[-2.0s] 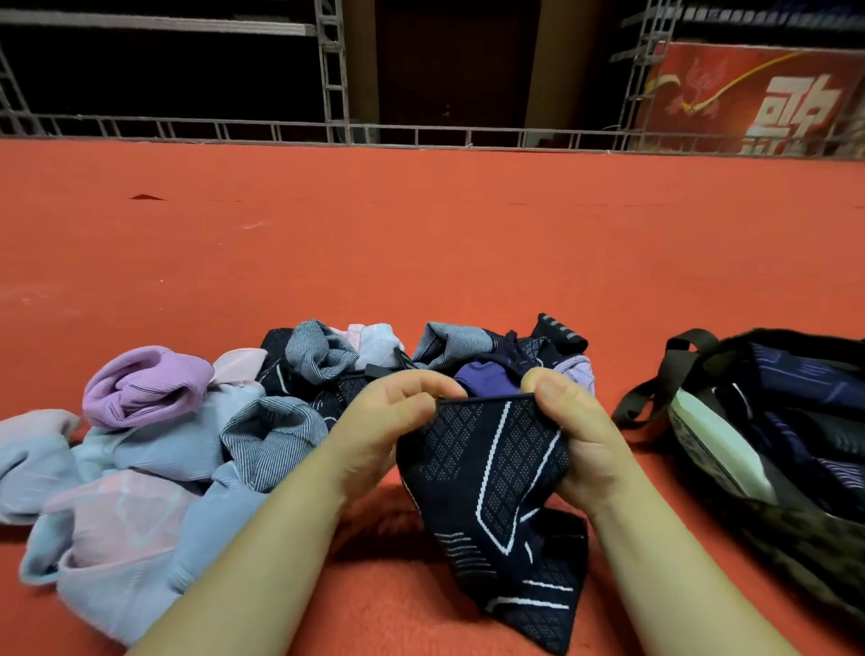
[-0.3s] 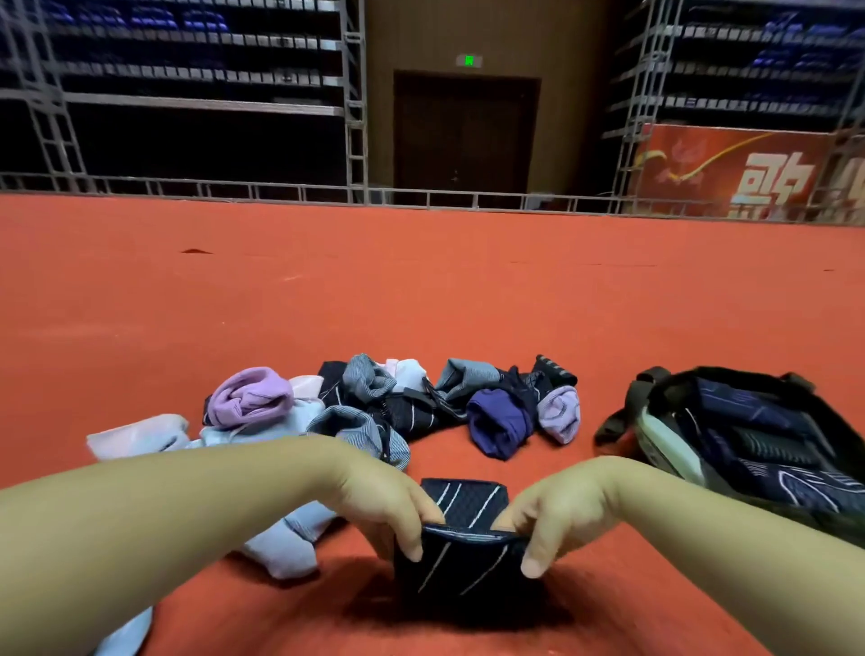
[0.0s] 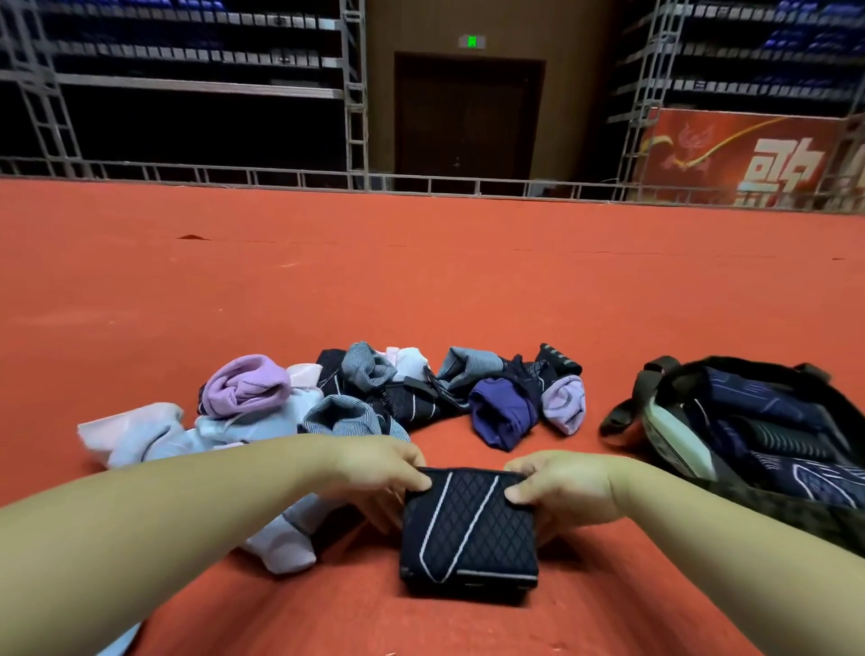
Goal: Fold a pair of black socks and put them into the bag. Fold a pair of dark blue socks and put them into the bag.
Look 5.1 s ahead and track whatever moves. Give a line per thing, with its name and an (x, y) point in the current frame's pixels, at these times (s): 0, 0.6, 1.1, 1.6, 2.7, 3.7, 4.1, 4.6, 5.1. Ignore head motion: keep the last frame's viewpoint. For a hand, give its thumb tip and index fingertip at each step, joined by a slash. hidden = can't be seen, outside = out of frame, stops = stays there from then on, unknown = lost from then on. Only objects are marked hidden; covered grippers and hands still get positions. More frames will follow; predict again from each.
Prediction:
black sock with white lines: (469, 530) (476, 528) (467, 521) (478, 544) (529, 483) (745, 435) (750, 435) (788, 430) (788, 430)
left hand: (424, 491)/(425, 491) (459, 531)/(470, 503) (454, 587)/(471, 508) (454, 533)/(446, 529) (529, 473)/(530, 468) (768, 419)/(751, 398) (774, 427)/(748, 404) (595, 425)/(596, 427) (494, 410)/(500, 416)
right hand: (501, 511)/(489, 509) (496, 488)/(509, 471) (500, 562)/(503, 554) (504, 513)/(510, 514) (557, 506)/(558, 492) (829, 424)/(822, 442) (836, 408)/(816, 431) (646, 408)/(637, 387) (526, 375)/(519, 408)

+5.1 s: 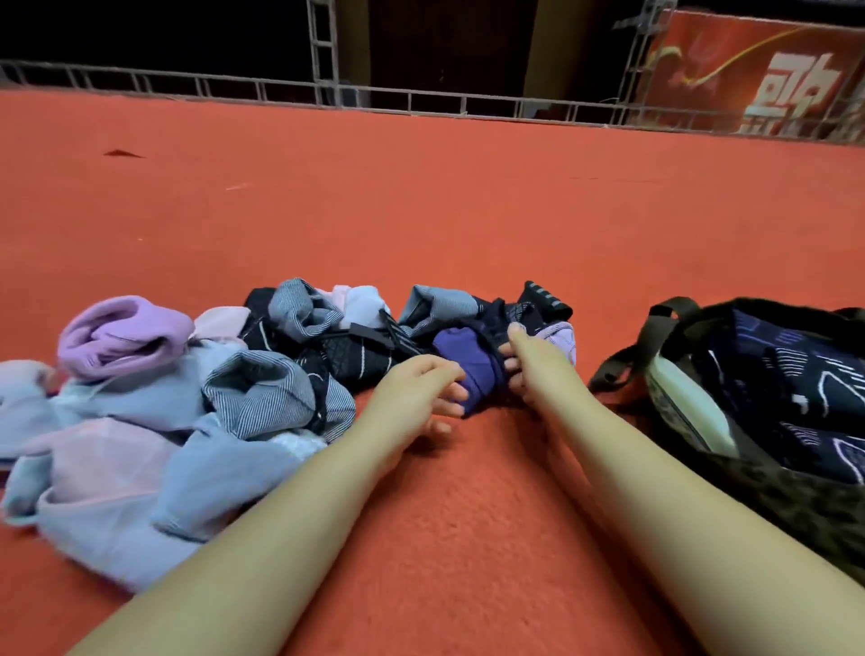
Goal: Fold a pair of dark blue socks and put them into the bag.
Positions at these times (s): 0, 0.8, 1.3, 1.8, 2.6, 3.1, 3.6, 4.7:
dark blue sock with purple lines: (476, 356) (472, 376) (460, 372) (448, 408) (494, 457) (505, 438) (485, 462) (442, 404)
left hand: (460, 368)/(467, 377) (449, 378)/(448, 388) (384, 334)/(399, 336) (398, 334)/(394, 353) (438, 399)/(436, 342) (413, 363)/(412, 362) (394, 329)/(398, 319) (460, 341)/(447, 290)
right hand: (504, 321)/(494, 363) (470, 368)/(489, 345) (517, 340)/(515, 361) (486, 352)/(499, 338) (485, 376)/(485, 415) (511, 358)/(485, 359) (489, 418)/(461, 411) (460, 285)/(467, 302)

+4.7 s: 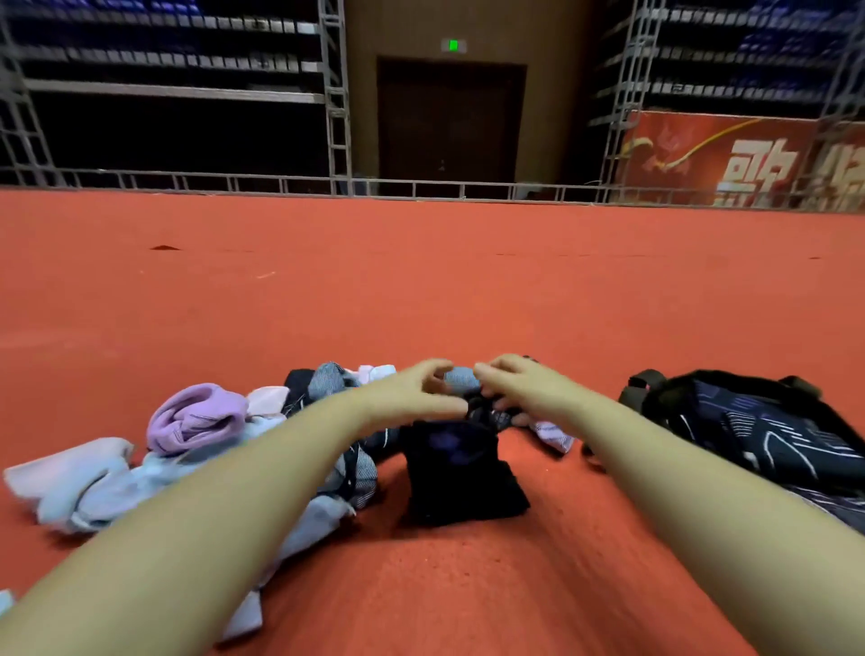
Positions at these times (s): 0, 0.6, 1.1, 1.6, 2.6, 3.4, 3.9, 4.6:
dark blue sock with purple lines: (457, 467) (446, 504) (462, 379) (458, 564) (465, 594) (676, 498) (821, 487) (816, 499)
left hand: (471, 413)/(458, 369) (434, 435)/(412, 446) (438, 362)/(427, 324) (412, 593)/(405, 568) (425, 578)/(400, 582) (674, 495)/(670, 488) (796, 452)/(780, 477) (786, 459)/(739, 474)
right hand: (470, 367)/(475, 380) (491, 458)/(508, 482) (505, 384)/(500, 340) (509, 604)/(501, 567) (497, 579)/(525, 584) (729, 475)/(739, 470) outside outside

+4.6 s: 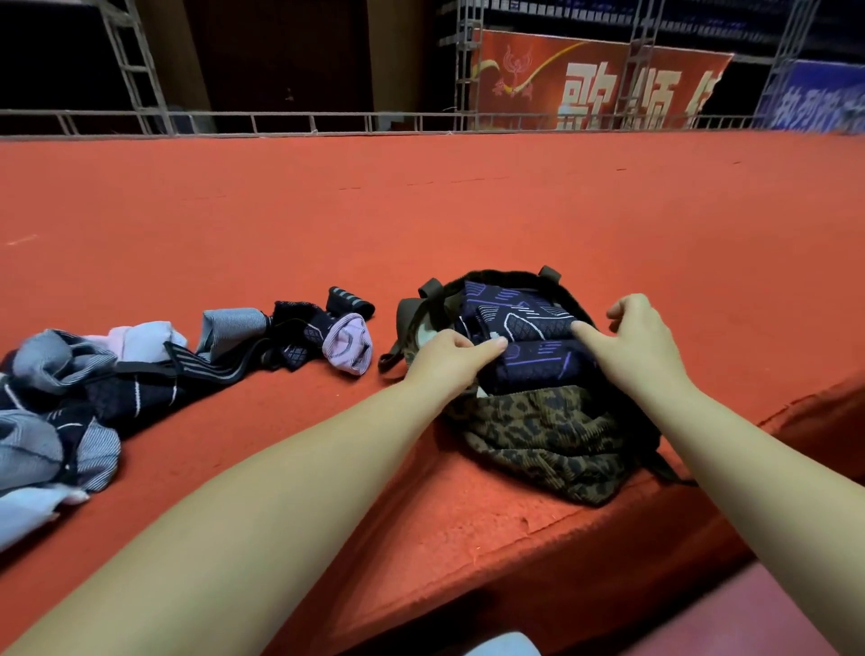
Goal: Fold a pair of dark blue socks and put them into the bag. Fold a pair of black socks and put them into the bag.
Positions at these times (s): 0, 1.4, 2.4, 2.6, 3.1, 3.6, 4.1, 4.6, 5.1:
black sock with lilac pattern and lining: (341, 341) (336, 356) (201, 369) (205, 371) (226, 375) (230, 392) (220, 377) (230, 367) (218, 371)
left hand: (506, 335)/(478, 357) (222, 372)/(232, 383) (216, 386)/(205, 382) (207, 390)/(187, 379) (152, 363)/(160, 378) (172, 369)/(181, 392) (188, 378)/(164, 358) (121, 366)/(149, 365) (147, 365)/(122, 381)
right hand: (575, 322)/(610, 315) (318, 354)/(338, 349) (229, 375)/(202, 378) (217, 379)/(189, 384) (277, 353)/(251, 359) (241, 367)/(233, 390) (204, 392)/(190, 380) (282, 341)/(265, 335) (264, 342)/(242, 336)

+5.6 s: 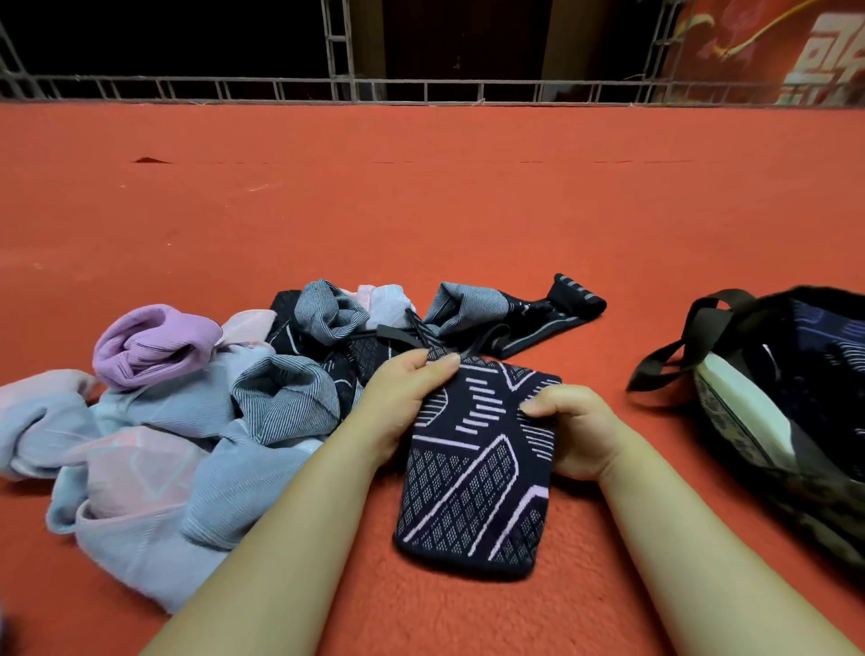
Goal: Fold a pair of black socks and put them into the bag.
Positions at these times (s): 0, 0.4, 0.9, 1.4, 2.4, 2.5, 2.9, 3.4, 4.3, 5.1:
black sock with lilac pattern and lining: (480, 457) (494, 420) (506, 431) (505, 438) (486, 459) (484, 460) (484, 467) (565, 415) (797, 328) (790, 333)
left hand: (460, 359)/(461, 374) (455, 349)/(435, 306) (470, 443)/(476, 383) (468, 510)/(474, 423) (445, 428)/(437, 427) (443, 430)/(435, 421) (448, 438)/(425, 426) (576, 398)/(555, 350) outside (852, 307)/(838, 314)
right hand: (523, 424)/(467, 392) (515, 351)/(505, 344) (522, 405)/(536, 413) (548, 428)/(570, 406) (518, 454)/(544, 451) (517, 447)/(543, 431) (512, 462)/(523, 463) (667, 408)/(699, 379) outside outside

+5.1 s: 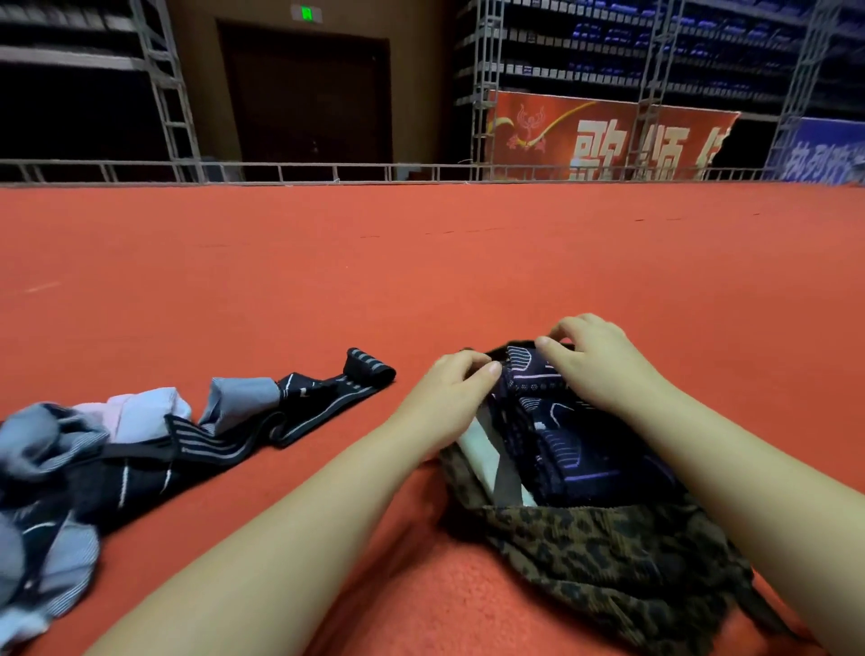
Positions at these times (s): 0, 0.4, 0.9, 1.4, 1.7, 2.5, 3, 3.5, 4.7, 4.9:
black sock with lilac pattern and lining: (530, 369) (567, 362) stops
black sock with white pattern and grey lining: (243, 402) (243, 402) (242, 399) (206, 425) (239, 426) (253, 428) (253, 450) (252, 446) (267, 432) (252, 453)
left hand: (494, 360)/(499, 363) (282, 430)/(294, 439) (217, 447)/(224, 455) (208, 452)/(196, 449) (224, 460)/(205, 441) (217, 455)/(210, 460) (175, 432)/(188, 445) (164, 430)/(199, 448) (166, 438)/(201, 418) (141, 432)/(178, 415)
right hand: (538, 337)/(545, 346) (340, 390)/(348, 399) (250, 381)/(258, 384) (266, 421)/(209, 454) (261, 426)/(194, 474) (254, 427)/(199, 475) (282, 426)/(286, 434) (282, 420)/(296, 431) (292, 431)/(303, 422) (285, 403)/(329, 404)

